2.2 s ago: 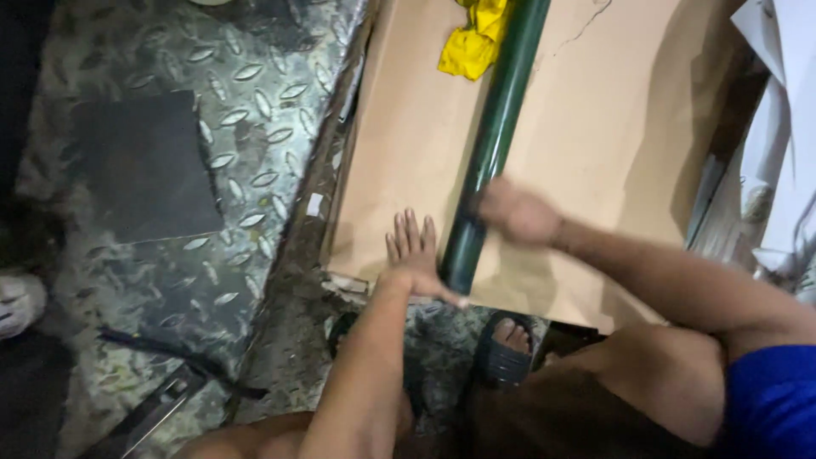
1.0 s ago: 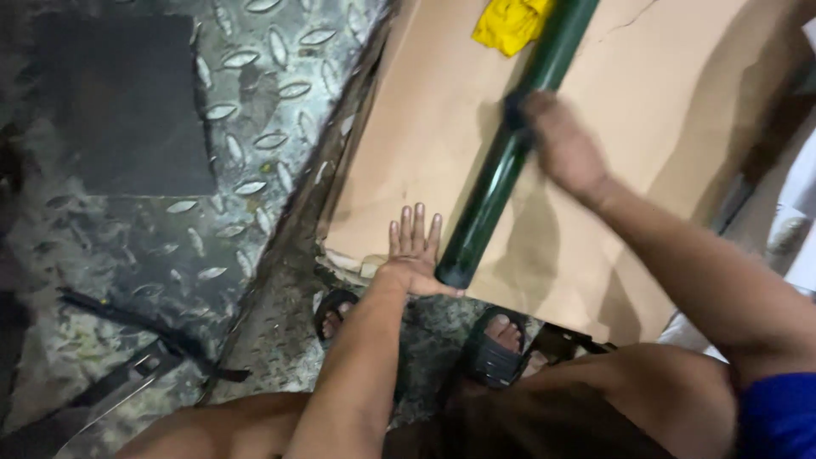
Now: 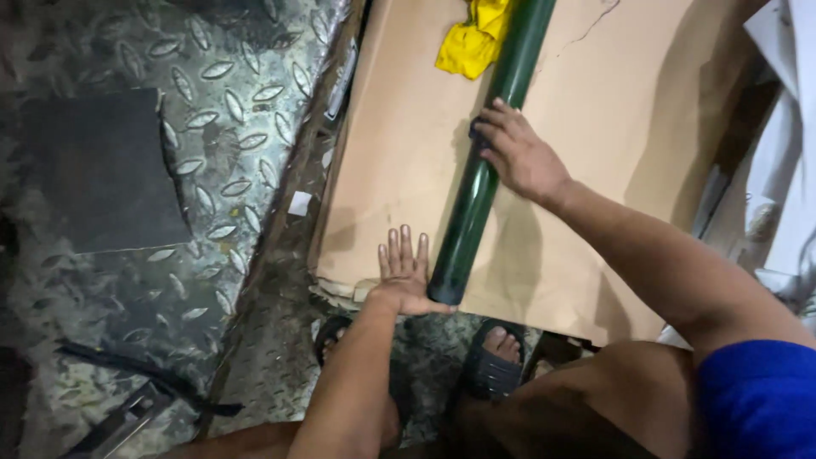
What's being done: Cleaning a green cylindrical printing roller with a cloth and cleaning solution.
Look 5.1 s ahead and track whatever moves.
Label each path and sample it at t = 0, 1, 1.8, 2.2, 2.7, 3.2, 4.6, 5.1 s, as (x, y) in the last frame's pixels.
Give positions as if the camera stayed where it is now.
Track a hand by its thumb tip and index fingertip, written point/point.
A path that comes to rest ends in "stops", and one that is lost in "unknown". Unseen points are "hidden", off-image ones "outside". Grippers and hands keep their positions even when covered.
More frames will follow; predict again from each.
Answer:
small dark cleaning cloth: (481, 130) (473, 147) (483, 136) (446, 242) (454, 215) (457, 206) (464, 194) (472, 162)
right hand: (476, 165)/(466, 137) (466, 184)/(453, 165) (485, 166)/(469, 153) (467, 267)/(436, 267) (467, 232)/(441, 224) (471, 216)/(447, 218) (472, 192)/(452, 176) (487, 170)/(468, 144)

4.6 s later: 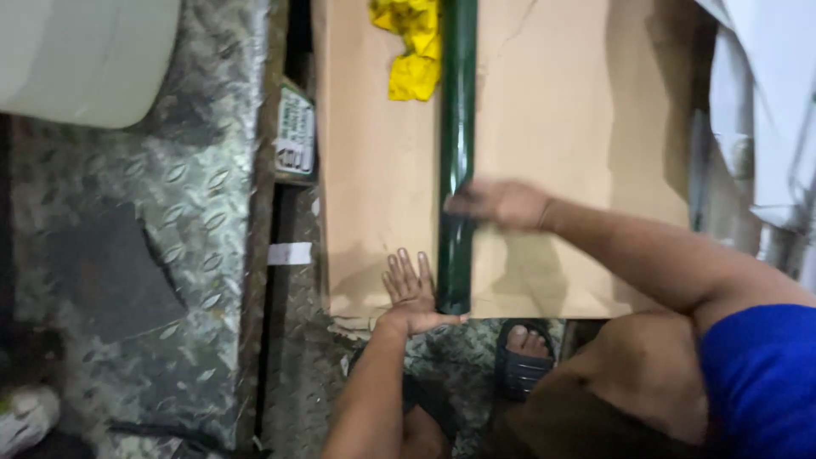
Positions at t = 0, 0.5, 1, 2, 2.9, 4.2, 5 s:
small dark cleaning cloth: (460, 203) (464, 171) (468, 205) (461, 207) (458, 212) (474, 120) (451, 243)
right hand: (464, 200)/(447, 188) (481, 175)/(456, 156) (484, 209)/(456, 197) (472, 206)/(457, 197) (460, 231)/(448, 221) (474, 145)/(468, 133) (459, 259)/(448, 256)

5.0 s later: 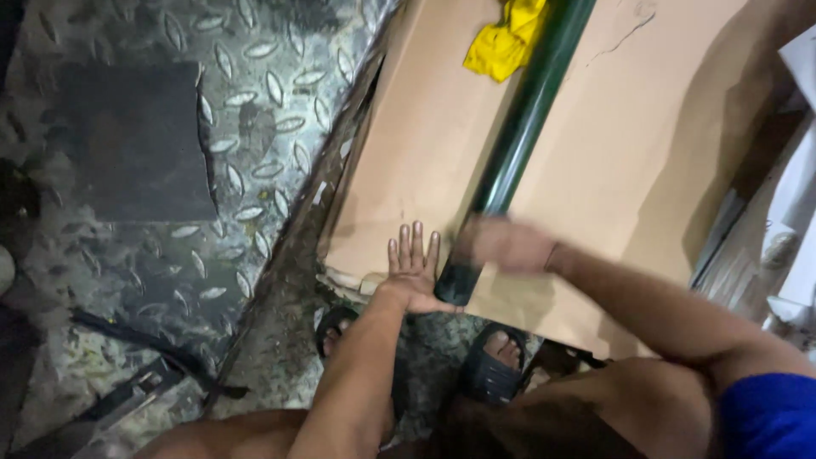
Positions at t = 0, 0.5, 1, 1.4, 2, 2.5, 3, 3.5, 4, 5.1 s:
small dark cleaning cloth: (469, 235) (467, 253) (477, 243) (485, 225) (463, 237) (475, 223) (468, 206) (471, 216) (459, 218) (455, 242)
left hand: (457, 308)/(433, 233) (459, 311)/(436, 235) (458, 313)/(434, 237) (453, 313)/(428, 236) (446, 304)/(416, 228) stops
right hand: (474, 253)/(461, 246) (469, 268)/(455, 266) (490, 252)/(474, 239) (491, 238)/(477, 219) (477, 240)/(468, 232) (481, 235)/(478, 226) (477, 208)/(476, 202) (469, 220)/(474, 220) (457, 229)/(460, 226) (456, 253)/(459, 250)

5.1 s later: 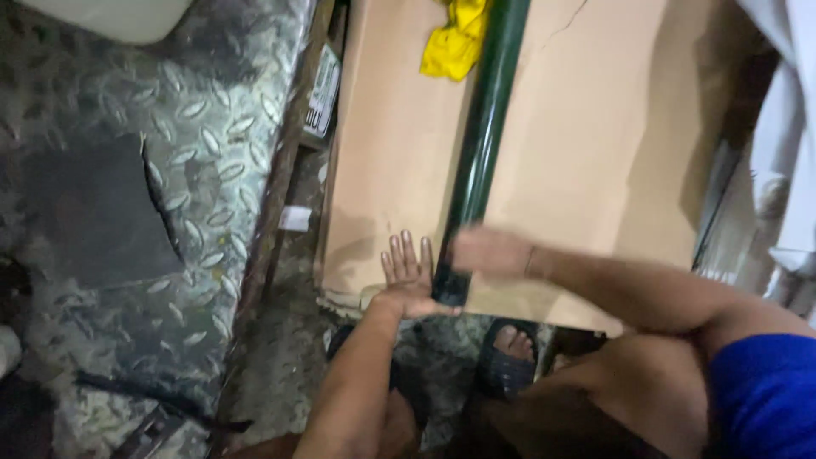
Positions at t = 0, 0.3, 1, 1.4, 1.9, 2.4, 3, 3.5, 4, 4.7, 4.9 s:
small dark cleaning cloth: (455, 250) (464, 189) (458, 259) (479, 202) (484, 123) (489, 108) (489, 124) (496, 126) (495, 97) (466, 246) (475, 131)
right hand: (458, 260)/(461, 256) (471, 206)/(472, 203) (473, 264)/(462, 261) (483, 201)/(479, 198) (498, 148)/(490, 129) (501, 130)/(498, 111) (493, 139)/(480, 131) (485, 147)/(474, 136) (489, 128)/(475, 108) (456, 280)/(444, 277) (477, 172)/(462, 163)

